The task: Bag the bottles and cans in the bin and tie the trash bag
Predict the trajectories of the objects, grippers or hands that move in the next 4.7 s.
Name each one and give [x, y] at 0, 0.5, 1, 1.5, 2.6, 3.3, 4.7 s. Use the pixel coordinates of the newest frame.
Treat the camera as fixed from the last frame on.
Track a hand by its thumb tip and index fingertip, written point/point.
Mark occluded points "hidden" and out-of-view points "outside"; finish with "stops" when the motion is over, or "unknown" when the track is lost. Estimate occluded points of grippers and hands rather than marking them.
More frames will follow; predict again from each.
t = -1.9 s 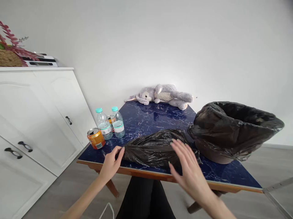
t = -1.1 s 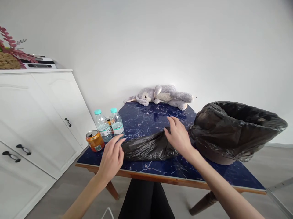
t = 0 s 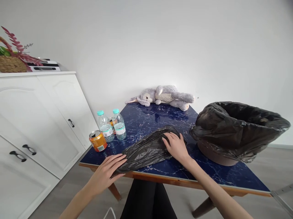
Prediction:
empty black plastic bag: [149, 150] [154, 165] [159, 151] [157, 149] [152, 151] [154, 143] [153, 144]
left hand: [122, 172]/[128, 160] [144, 198]/[142, 157] [146, 154]/[144, 140] [155, 176]/[157, 154] [144, 145]/[143, 139] [155, 155]/[157, 143] [138, 147]/[141, 140]
right hand: [164, 139]/[163, 134] [159, 190]/[140, 180] [161, 135]/[163, 133] [167, 180]/[159, 162] [162, 159]/[157, 148] [158, 152]/[154, 143] [144, 160]/[147, 147]

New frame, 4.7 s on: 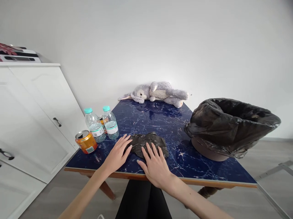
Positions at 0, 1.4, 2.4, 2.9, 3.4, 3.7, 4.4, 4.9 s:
empty black plastic bag: [147, 145] [176, 119] [182, 121] stops
left hand: [131, 148]/[134, 141] [129, 150]/[132, 138] [134, 148]/[136, 139] [129, 139]/[133, 137] [130, 142]/[130, 145] [130, 142]/[131, 145] [128, 150]/[131, 152] [130, 148]/[132, 150]
right hand: [138, 162]/[141, 147] [161, 129]/[167, 124] [154, 138]/[155, 131] [148, 142]/[145, 135] [148, 142]/[146, 135] [150, 142]/[148, 136] [163, 161]/[157, 146] [161, 158]/[157, 145]

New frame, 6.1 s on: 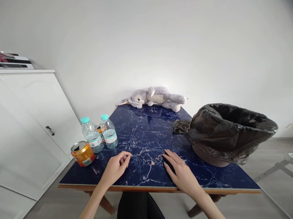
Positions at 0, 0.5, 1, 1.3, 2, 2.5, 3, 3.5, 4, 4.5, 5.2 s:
gray-brown plastic trash bin: [219, 148] [219, 148] [219, 148] [219, 148] [219, 148] [219, 148] [215, 147] [191, 146] [153, 144] [154, 141] [154, 141]
black bin liner bag: [228, 133] [228, 133] [228, 133] [228, 133] [228, 133] [228, 133] [219, 136] [192, 136] [152, 139] [155, 136] [155, 136]
clear bottle with teal cap: [108, 133] [108, 133] [108, 133] [108, 133] [108, 133] [108, 133] [108, 133] [108, 133] [108, 133] [108, 133] [113, 109]
left hand: [131, 157]/[132, 158] [130, 157]/[131, 159] [130, 157]/[131, 158] [130, 156]/[131, 158] [129, 156]/[130, 158] [128, 157]/[130, 159] [128, 158]/[130, 160] [128, 158]/[130, 160] [128, 158]/[130, 160] [108, 141]/[110, 137] [112, 104]/[112, 92]
right hand: [166, 165]/[162, 155] [166, 165]/[162, 155] [166, 164]/[162, 155] [166, 164]/[162, 155] [166, 165]/[161, 157] [221, 145]/[211, 137] [225, 133]/[227, 126] [200, 134]/[199, 129] [166, 138]/[167, 123] [188, 152]/[187, 150] [186, 153]/[183, 153]

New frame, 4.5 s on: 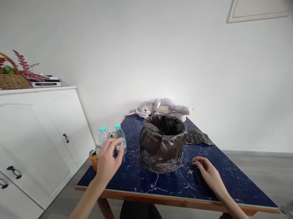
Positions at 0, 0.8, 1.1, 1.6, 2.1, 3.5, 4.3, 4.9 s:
clear bottle with teal cap: [120, 139] [128, 119] [158, 110] [156, 126] hidden hidden hidden hidden
clear bottle with teal cap: [104, 137] [104, 137] [104, 137] [104, 137] [104, 137] [99, 122] [166, 133] [173, 134]
left hand: [124, 146]/[125, 142] [131, 116]/[131, 107] [158, 98]/[159, 85] [160, 125]/[163, 123] [159, 138]/[149, 114] [95, 109]/[97, 102] [172, 128]/[175, 122] [121, 134]/[118, 129]
right hand: [196, 161]/[195, 160] [194, 163]/[192, 163] [195, 157]/[193, 158] [164, 116]/[164, 111] [162, 120]/[163, 116] [162, 121]/[165, 117] [162, 120]/[164, 115] [163, 120]/[166, 118]

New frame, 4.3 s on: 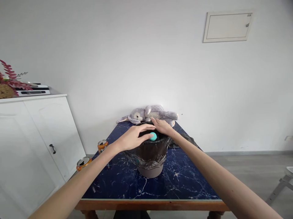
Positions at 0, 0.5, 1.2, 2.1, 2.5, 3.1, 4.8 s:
clear bottle with teal cap: [152, 139] [159, 140] [159, 140] [159, 140] [159, 140] [159, 140] hidden
orange soda can: [103, 147] [105, 150] [120, 114] [145, 139] [145, 139] hidden hidden
orange soda can: [85, 166] [85, 166] [85, 166] [87, 171] [89, 161] [147, 133] [149, 146]
left hand: [154, 135]/[158, 130] [112, 142]/[109, 138] [115, 116]/[110, 105] [97, 156]/[92, 147] [94, 156]/[90, 149] [146, 130]/[143, 115] [119, 129]/[112, 124]
right hand: [150, 127]/[152, 123] [151, 128]/[154, 126] [151, 127]/[153, 124] [150, 127]/[153, 125] [150, 127]/[153, 125] [165, 118]/[162, 123] unknown

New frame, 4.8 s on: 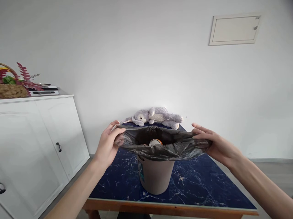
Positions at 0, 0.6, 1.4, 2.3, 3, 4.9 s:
black bin liner bag: [159, 145] [161, 150] [160, 151] [156, 137] stops
left hand: [127, 129]/[120, 124] [130, 128]/[133, 137] [103, 139]/[101, 138] [135, 119]/[138, 120] [143, 115]/[144, 122] [152, 108]/[150, 111]

